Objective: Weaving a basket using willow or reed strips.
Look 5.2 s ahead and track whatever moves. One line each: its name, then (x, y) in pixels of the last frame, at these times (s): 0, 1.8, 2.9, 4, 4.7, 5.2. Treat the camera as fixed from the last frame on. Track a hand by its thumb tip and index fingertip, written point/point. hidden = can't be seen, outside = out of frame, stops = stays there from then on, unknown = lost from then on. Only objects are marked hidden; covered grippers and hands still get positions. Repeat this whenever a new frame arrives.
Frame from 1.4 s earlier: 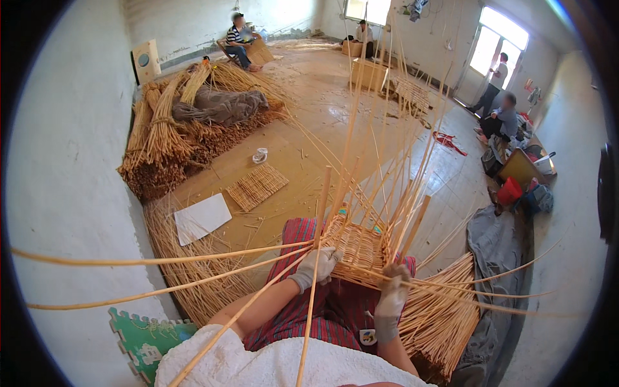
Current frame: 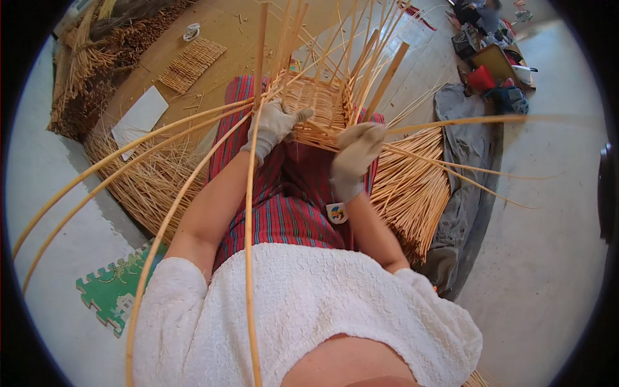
partly woven willow basket with long loose strands: (314, 114) (354, 89) (401, 106) (361, 66) (341, 103) (349, 116)
left hand: (312, 111)/(289, 119) (318, 46)/(315, 39) (378, 28)/(376, 49) (311, 7)/(323, 19) (337, 109)/(359, 89) (307, 120)/(317, 98)
right hand: (375, 128)/(356, 129) (387, 102)/(395, 101) (429, 124)/(437, 118) (401, 80)/(419, 82) (344, 134)/(364, 93) (332, 179)/(337, 159)

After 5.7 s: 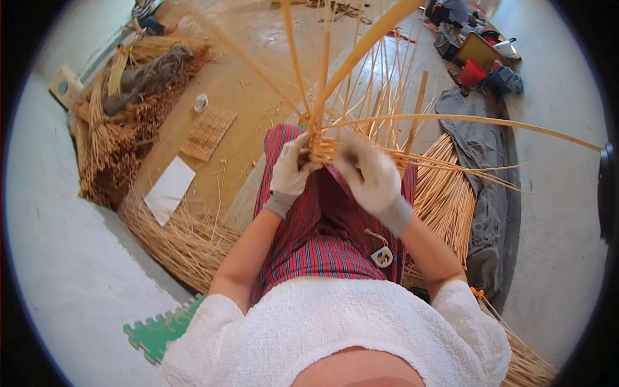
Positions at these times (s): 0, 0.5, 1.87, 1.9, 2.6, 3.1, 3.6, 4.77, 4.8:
partly woven willow basket with long loose strands: (356, 155) (353, 161) (334, 159) stops
left hand: (317, 162)/(305, 137) (316, 173)/(304, 142) (308, 160)/(301, 156) (307, 161)/(300, 156) (318, 154)/(298, 150) (343, 160)/(340, 164) (346, 158)/(341, 166) (298, 171)/(295, 156) (298, 173)/(295, 157)
right hand: (339, 160)/(339, 141) (319, 171)/(325, 171) (322, 90)/(327, 68) (324, 91)/(331, 71) (382, 157)/(375, 155) (394, 156)/(397, 149) (420, 173)/(418, 166) (316, 107)/(321, 106) (318, 105)/(320, 102)

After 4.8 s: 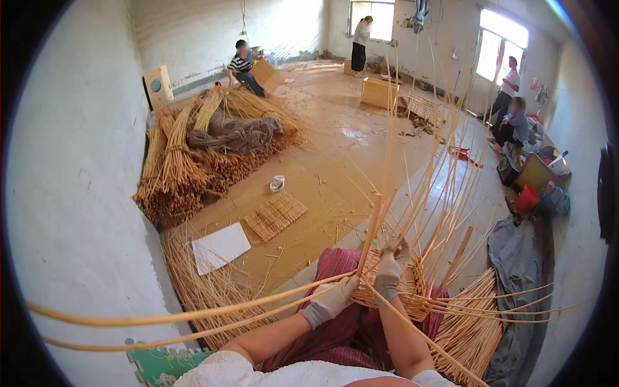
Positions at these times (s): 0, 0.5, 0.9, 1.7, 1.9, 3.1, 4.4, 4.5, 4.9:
partly woven willow basket with long loose strands: (389, 286) (389, 293) (389, 278) (390, 289) (385, 283) (385, 289) (398, 292) (404, 290) (384, 286)
left hand: (354, 292)/(357, 278) (352, 303)/(355, 289) (352, 297)/(353, 289) (381, 278)/(372, 282) (378, 275)/(370, 274) (421, 289)/(414, 285) (404, 281)/(408, 277) (400, 277)/(404, 278) (464, 262)/(458, 245)
right hand: (393, 239)/(395, 236) (409, 241)/(408, 231) (418, 279)/(402, 284) (426, 274)/(434, 256) (410, 303)/(409, 291) (459, 251)/(469, 229) (437, 288)/(442, 279) (443, 289)/(445, 287) (424, 290)/(432, 293)

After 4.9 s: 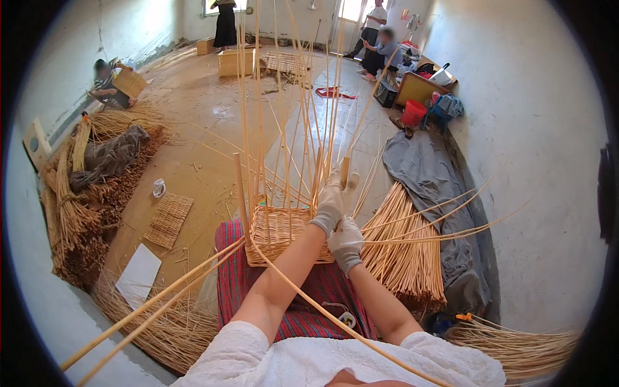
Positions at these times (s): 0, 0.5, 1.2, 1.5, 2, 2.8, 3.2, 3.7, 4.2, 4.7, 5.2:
partly woven willow basket with long loose strands: (287, 235) (303, 231) (312, 234) (307, 237) (305, 237) (298, 240) (291, 233) (292, 232) (299, 234) (302, 233) (295, 235)
left hand: (357, 184)/(344, 170) (264, 252)/(251, 233) (279, 249)/(264, 218) (270, 256)/(262, 230) (262, 258)/(278, 236) (277, 243)/(268, 237) (274, 238)/(263, 237) (261, 252)/(254, 243) (306, 231)/(301, 240) (266, 252)/(254, 242) (267, 257)/(255, 241)
right hand: (330, 224)/(341, 224) (258, 268)/(260, 245) (269, 229)/(270, 224) (262, 262)/(261, 260) (259, 287)/(260, 283) (274, 203)/(263, 178) (306, 197)/(308, 183) (338, 237)/(337, 233) (318, 172)/(320, 148) (291, 288)/(283, 278) (335, 235)/(338, 233)

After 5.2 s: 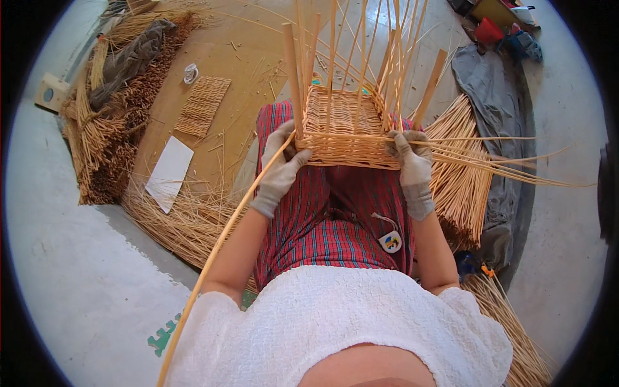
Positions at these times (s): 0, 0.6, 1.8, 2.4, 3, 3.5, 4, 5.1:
left hand: (311, 153)/(298, 132) (302, 152)/(292, 144) (336, 126)/(341, 116) (349, 123)/(341, 133) (375, 126)/(377, 115) (383, 131)/(378, 131) (262, 155)/(259, 124) (313, 138)/(304, 132)
right hand: (399, 138)/(403, 137) (335, 236)/(331, 229) (367, 85)/(365, 65) (421, 143)/(412, 133) (419, 51)/(456, 20) (455, 86)/(455, 79) (265, 209)/(246, 175) (361, 92)/(368, 54)

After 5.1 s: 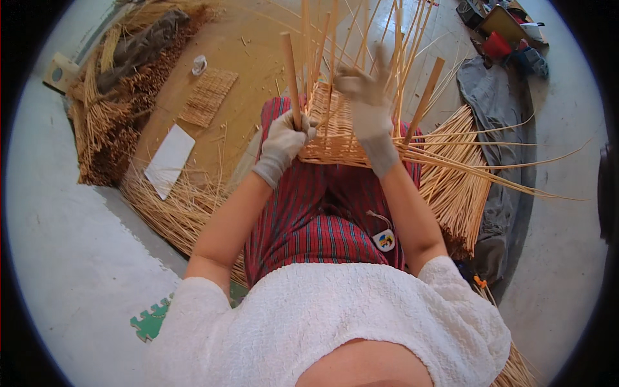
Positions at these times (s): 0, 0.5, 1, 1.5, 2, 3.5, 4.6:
partly woven willow basket with long loose strands: (346, 131) (350, 127) (349, 129) (349, 120) (353, 125) (341, 118) (344, 118)
left hand: (315, 134)/(306, 126) (329, 108)/(308, 117) (360, 134)/(359, 134) (377, 120)/(353, 116) (349, 170)/(346, 152) (347, 145)/(372, 125) (317, 140)/(309, 123)
right hand: (363, 89)/(373, 54) (380, 142)/(373, 136) (385, 82)/(390, 52) (434, 148)/(437, 140) (364, 125)/(376, 111) (360, 152)/(387, 122) (357, 146)/(385, 128)

